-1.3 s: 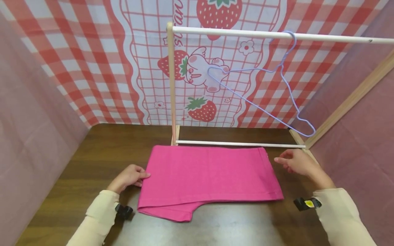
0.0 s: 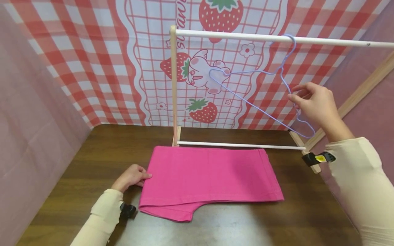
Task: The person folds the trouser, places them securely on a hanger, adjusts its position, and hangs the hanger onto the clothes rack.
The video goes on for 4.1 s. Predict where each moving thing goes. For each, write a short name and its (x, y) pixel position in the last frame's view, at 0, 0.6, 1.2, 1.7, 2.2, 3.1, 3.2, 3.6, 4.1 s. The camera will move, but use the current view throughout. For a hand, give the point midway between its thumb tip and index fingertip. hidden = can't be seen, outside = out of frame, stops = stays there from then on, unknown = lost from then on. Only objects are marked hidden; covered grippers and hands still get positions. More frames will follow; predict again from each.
lavender wire hanger: (271, 90) (271, 90) (270, 91) (265, 93) (264, 94) (263, 87) (261, 87) (257, 91) (256, 97)
right hand: (292, 94) (293, 77) (282, 71) (273, 75) (270, 76) (274, 68) (272, 69) (268, 73) (266, 80)

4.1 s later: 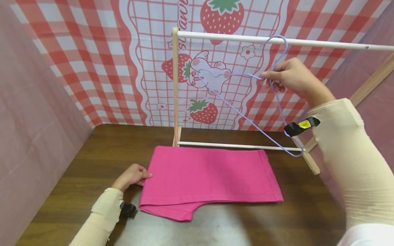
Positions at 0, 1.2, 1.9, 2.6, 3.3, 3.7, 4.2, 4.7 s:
pink trousers: (209, 178) (209, 178) (208, 177) (204, 177) (209, 179) (208, 182) (207, 186) (206, 186)
lavender wire hanger: (256, 98) (243, 130) (233, 153) (217, 158) (195, 163) (188, 167) (185, 169) (185, 169)
right hand: (266, 82) (252, 116) (245, 137) (230, 141) (210, 150) (203, 154) (200, 158) (200, 159)

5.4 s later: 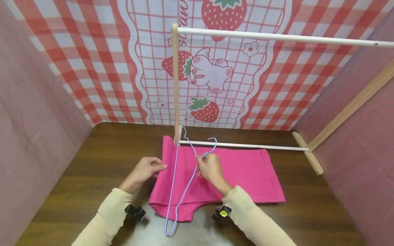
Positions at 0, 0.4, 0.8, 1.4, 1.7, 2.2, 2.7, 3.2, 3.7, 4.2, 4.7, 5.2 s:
pink trousers: (209, 187) (227, 176) stops
left hand: (170, 166) (179, 166) (187, 168) (192, 170) (194, 171) (194, 175) (193, 180) (193, 186) (197, 190) (193, 181) (188, 170) (187, 165)

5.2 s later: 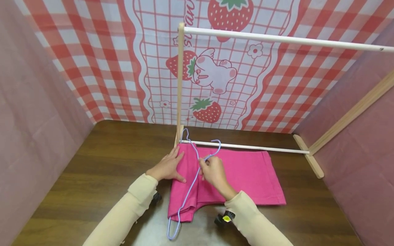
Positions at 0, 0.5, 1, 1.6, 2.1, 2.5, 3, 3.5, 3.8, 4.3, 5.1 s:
pink trousers: (231, 177) (225, 178) (225, 178) (225, 178) (225, 178) (225, 178) (228, 176) (226, 176) (227, 176) (229, 171) (219, 170)
lavender wire hanger: (193, 174) (191, 174) (187, 172) (179, 171) (169, 169) (167, 168) (169, 167) (166, 168) (166, 167) (170, 168) (184, 166)
left hand: (189, 165) (186, 162) (182, 155) (180, 150) (178, 147) (180, 150) (180, 147) (177, 146) (177, 146) (175, 146) (186, 147)
right hand: (203, 161) (197, 163) (191, 167) (180, 165) (171, 171) (170, 169) (196, 161) (192, 173) (189, 169) (188, 157) (208, 142)

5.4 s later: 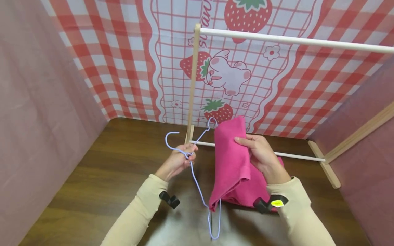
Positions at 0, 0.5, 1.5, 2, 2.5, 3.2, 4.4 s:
pink trousers: (237, 167) (247, 167) (257, 180) (252, 184) (261, 183) (260, 187) (263, 186)
lavender wire hanger: (199, 166) (205, 167) (209, 168) (207, 171) (211, 167) (212, 170) (212, 170)
left hand: (201, 148) (205, 149) (209, 148) (209, 152) (213, 149) stops
right hand: (236, 139) (251, 139) (278, 173) (273, 175) (280, 163) (287, 173) (294, 188)

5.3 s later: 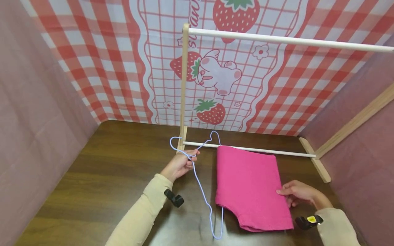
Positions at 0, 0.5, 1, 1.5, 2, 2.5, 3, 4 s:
right hand: (283, 193) (277, 171) (278, 173) (285, 194) (284, 194) (279, 174) (261, 168) (246, 165)

